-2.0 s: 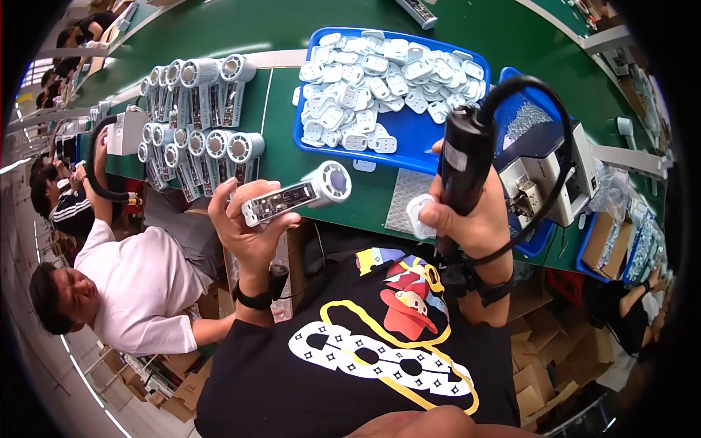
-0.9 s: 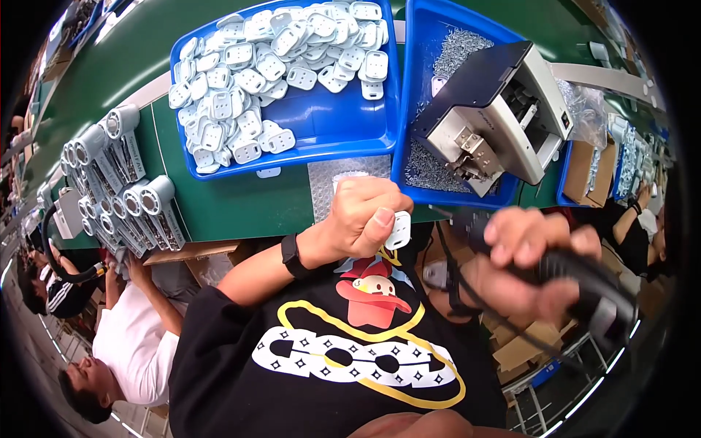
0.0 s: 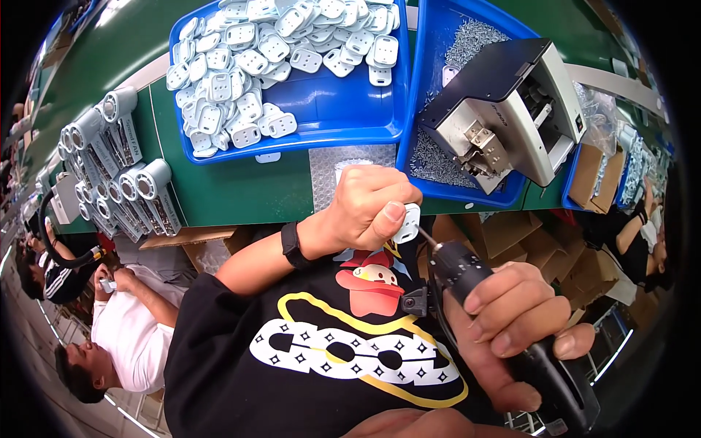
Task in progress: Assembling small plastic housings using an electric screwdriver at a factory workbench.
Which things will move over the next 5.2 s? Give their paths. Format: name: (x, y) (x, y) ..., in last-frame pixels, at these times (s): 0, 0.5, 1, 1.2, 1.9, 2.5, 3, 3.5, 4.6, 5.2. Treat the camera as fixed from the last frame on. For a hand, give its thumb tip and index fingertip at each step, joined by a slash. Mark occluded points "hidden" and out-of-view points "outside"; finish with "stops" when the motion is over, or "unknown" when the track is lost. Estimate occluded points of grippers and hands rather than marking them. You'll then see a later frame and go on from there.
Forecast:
black electric screwdriver: (515, 334) (530, 329) (523, 319) (521, 326) (292, 28) (379, 174) (443, 205) (568, 227) (575, 221) (555, 270)
pale blue handheld fan housing: (378, 197) (378, 198) (372, 199) (368, 200) (600, 43) stops
pale blue handheld fan housing: hidden hidden (85, 288) (85, 288) (85, 288) (140, 299) (364, 248) (378, 199) (380, 201) (372, 198)
small pale plastic end cap: hidden hidden hidden hidden hidden (333, 228) (384, 233) (393, 215) (407, 214) (402, 214)
left hand: (407, 204)/(408, 204) (405, 204)/(410, 206) (408, 201)/(410, 207) (404, 200)/(408, 205) outside (219, 225)/(170, 229) (394, 273)/(401, 209) (408, 253)/(404, 195) (416, 256)/(411, 190) (411, 254)/(408, 185)
right hand: (512, 424)/(567, 346) (554, 414)/(608, 326) (532, 417)/(583, 318) (543, 407)/(583, 304) (308, 55)/(325, 20) (320, 231)/(353, 150) (379, 230)/(424, 171) (564, 204)/(581, 172) (578, 213)/(593, 187) (566, 253)/(582, 228)

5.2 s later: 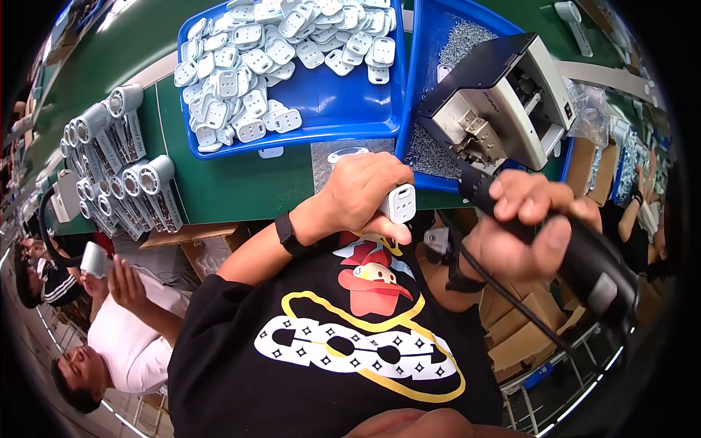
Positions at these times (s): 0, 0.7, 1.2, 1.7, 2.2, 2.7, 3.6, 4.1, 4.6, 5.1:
black electric screwdriver: (553, 241) (518, 325) (516, 310) (431, 58) (265, 31) (386, 181) (553, 234) (509, 301) (569, 235) (525, 304)
pale blue handheld fan housing: (375, 181) (375, 183) (373, 179) outside outside stops
pale blue handheld fan housing: (95, 261) (95, 261) (95, 261) (95, 261) (95, 261) (149, 284) (361, 186) (359, 188) (368, 186) (366, 186)
small pale plastic end cap: hidden hidden hidden hidden hidden (320, 235) (390, 215) (401, 219) (402, 216) (400, 213)
left hand: (412, 243)/(407, 177) (412, 248)/(408, 183) (415, 244)/(409, 180) outside (173, 176)/(136, 162) (220, 235)/(193, 204) (388, 194)/(395, 195) (398, 197)/(402, 199) (401, 193)/(405, 203) (401, 189)/(403, 200)
right hand: (562, 222)/(574, 199) (539, 399)/(584, 337) (523, 356)/(575, 295) (369, 86)/(416, 51) (285, 57)/(284, 23) (314, 227)/(335, 160) (545, 213)/(587, 192) (499, 361)/(562, 309) (578, 217)/(615, 215) (551, 362)/(595, 319)

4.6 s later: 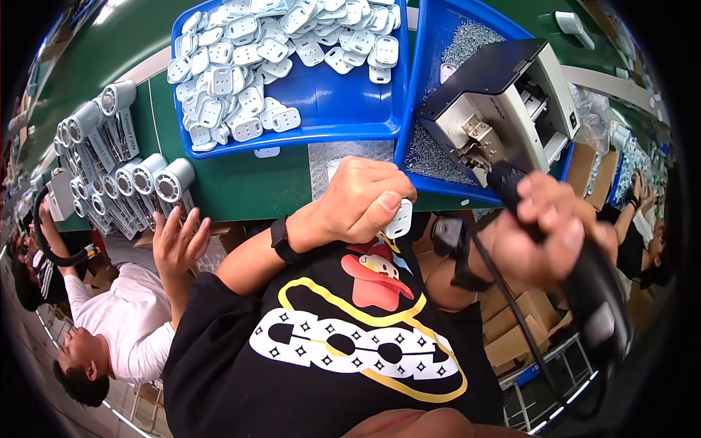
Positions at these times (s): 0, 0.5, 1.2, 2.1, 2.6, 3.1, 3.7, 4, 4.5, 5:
black electric screwdriver: (564, 246) (520, 314) (511, 324) (298, 30) (425, 196) (549, 279) (513, 327) (499, 311) (566, 212) (507, 319)
pale blue handheld fan housing: (366, 191) (364, 190) (318, 174) (605, 45) stops
pale blue handheld fan housing: (177, 192) (177, 192) (177, 192) (188, 187) (285, 213) (354, 178) (360, 181) (364, 184) stops
small pale plastic end cap: hidden hidden hidden hidden (359, 236) (379, 204) (389, 205) (394, 208) stops
left hand: (399, 197)/(402, 205) (399, 193)/(399, 202) (380, 197)/(367, 194) (199, 205)/(169, 205) (322, 280)/(299, 211) (392, 244)/(389, 190) (398, 244)/(391, 183) (401, 247)/(394, 188) (400, 254)/(397, 182) (402, 248)/(398, 183)
right hand: (574, 229)/(611, 228) (542, 370)/(586, 332) (524, 359)/(583, 315) (325, 48)/(322, 17) (350, 229)/(382, 160) (524, 240)/(573, 228) (507, 369)/(580, 333) (483, 356)/(543, 322) (548, 160)/(587, 161) (499, 355)/(550, 318)

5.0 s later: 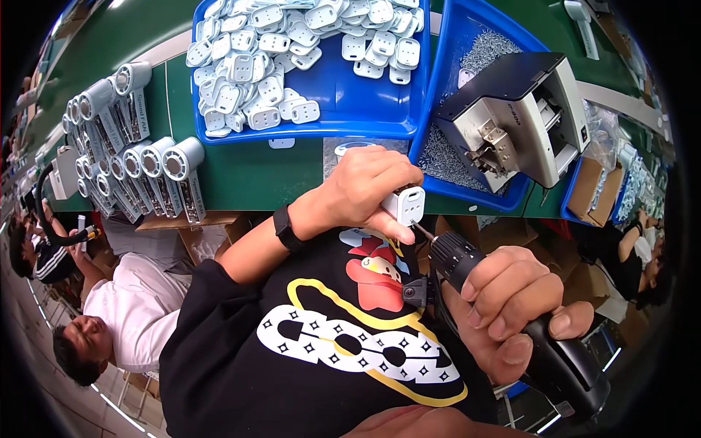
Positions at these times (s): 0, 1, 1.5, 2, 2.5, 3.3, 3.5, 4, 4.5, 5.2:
black electric screwdriver: (520, 320) (369, 11) (361, 20) (367, 281) (543, 273) (526, 304) (511, 315) (571, 208) (525, 299) (518, 307)
pale blue handheld fan housing: (380, 181) outside outside stops
pale blue handheld fan housing: (186, 177) (186, 177) (190, 187) (320, 205) (373, 187) (369, 192) stops
small pale plastic end cap: hidden hidden (349, 56) (364, 193) (397, 206) (402, 219) stops
left hand: (413, 248)/(413, 183) outside (211, 206)/(182, 203) (362, 221)/(350, 171) (397, 195)/(400, 195) (401, 198)/(402, 206) (402, 199)/(401, 205) (401, 195)/(401, 205) stops
right hand: (511, 355)/(561, 320) (377, 37)/(397, 16) (361, 52)/(379, 24) (376, 216)/(394, 219) (528, 271)/(564, 235) (520, 364)/(574, 300) (491, 372)/(551, 321) (558, 174)/(580, 157) (532, 363)/(584, 296) (518, 363)/(575, 297)

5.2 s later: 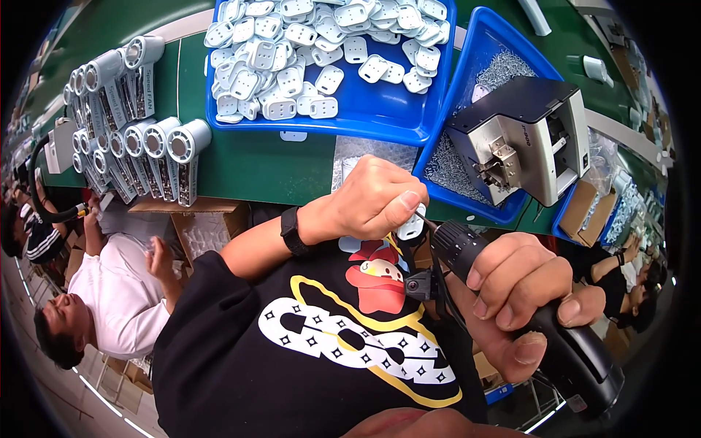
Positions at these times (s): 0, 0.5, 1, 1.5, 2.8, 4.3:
black electric screwdriver: (528, 312) (537, 329) (485, 243) (435, 78) (435, 224) (581, 209)
pale blue handheld fan housing: (378, 194) (374, 195) (375, 227) outside hidden hidden
pale blue handheld fan housing: (187, 160) (187, 160) (187, 160) (187, 160) (348, 212) (388, 185)
small pale plastic end cap: (412, 222) (399, 218) (402, 265) hidden hidden hidden
small pale plastic end cap: hidden hidden hidden hidden (381, 244) (409, 211)
left hand: (413, 198)/(412, 206) (402, 194)/(406, 206) (414, 246)/(404, 240) outside (382, 276)/(390, 234) (415, 187)/(410, 198)
right hand: (525, 362)/(576, 305) (544, 356)/(588, 320) (408, 239)/(459, 202) (390, 107)/(425, 78) (373, 244)/(415, 197) (590, 185)/(598, 182)

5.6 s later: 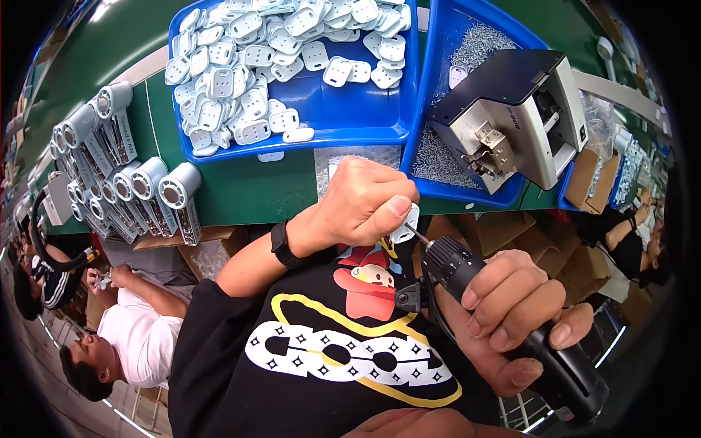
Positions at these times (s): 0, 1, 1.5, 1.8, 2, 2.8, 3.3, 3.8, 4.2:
black electric screwdriver: (515, 323) (534, 299) (555, 330) (575, 303) (361, 34) (408, 173) (425, 217) (568, 219) (505, 330)
pale blue handheld fan housing: (370, 194) (372, 192) (364, 195) (288, 96) (283, 52) outside outside hidden hidden
pale blue handheld fan housing: (183, 200) (183, 200) (183, 200) (183, 200) (183, 200) (186, 229) (340, 216) (360, 193) (358, 193)
small pale plastic end cap: (404, 223) (406, 222) (399, 214) (391, 117) hidden hidden hidden hidden hidden
small pale plastic end cap: hidden hidden hidden hidden (333, 75) (345, 201) (364, 233) (384, 219) (390, 224)
left hand: (403, 201)/(402, 204) (407, 196)/(402, 203) (405, 198)/(398, 203) (421, 123)/(371, 96) outside (208, 231)/(174, 223) (376, 252)/(379, 223) (387, 205)/(390, 206) (396, 202)/(394, 205)
right hand: (518, 390)/(557, 337) (554, 366)/(586, 307) (549, 337)/(589, 284) (589, 283)/(610, 245) (353, 80)/(387, 38) (342, 201)/(371, 144) (370, 232)/(405, 190) (559, 180)/(588, 178) (509, 387)/(573, 351)

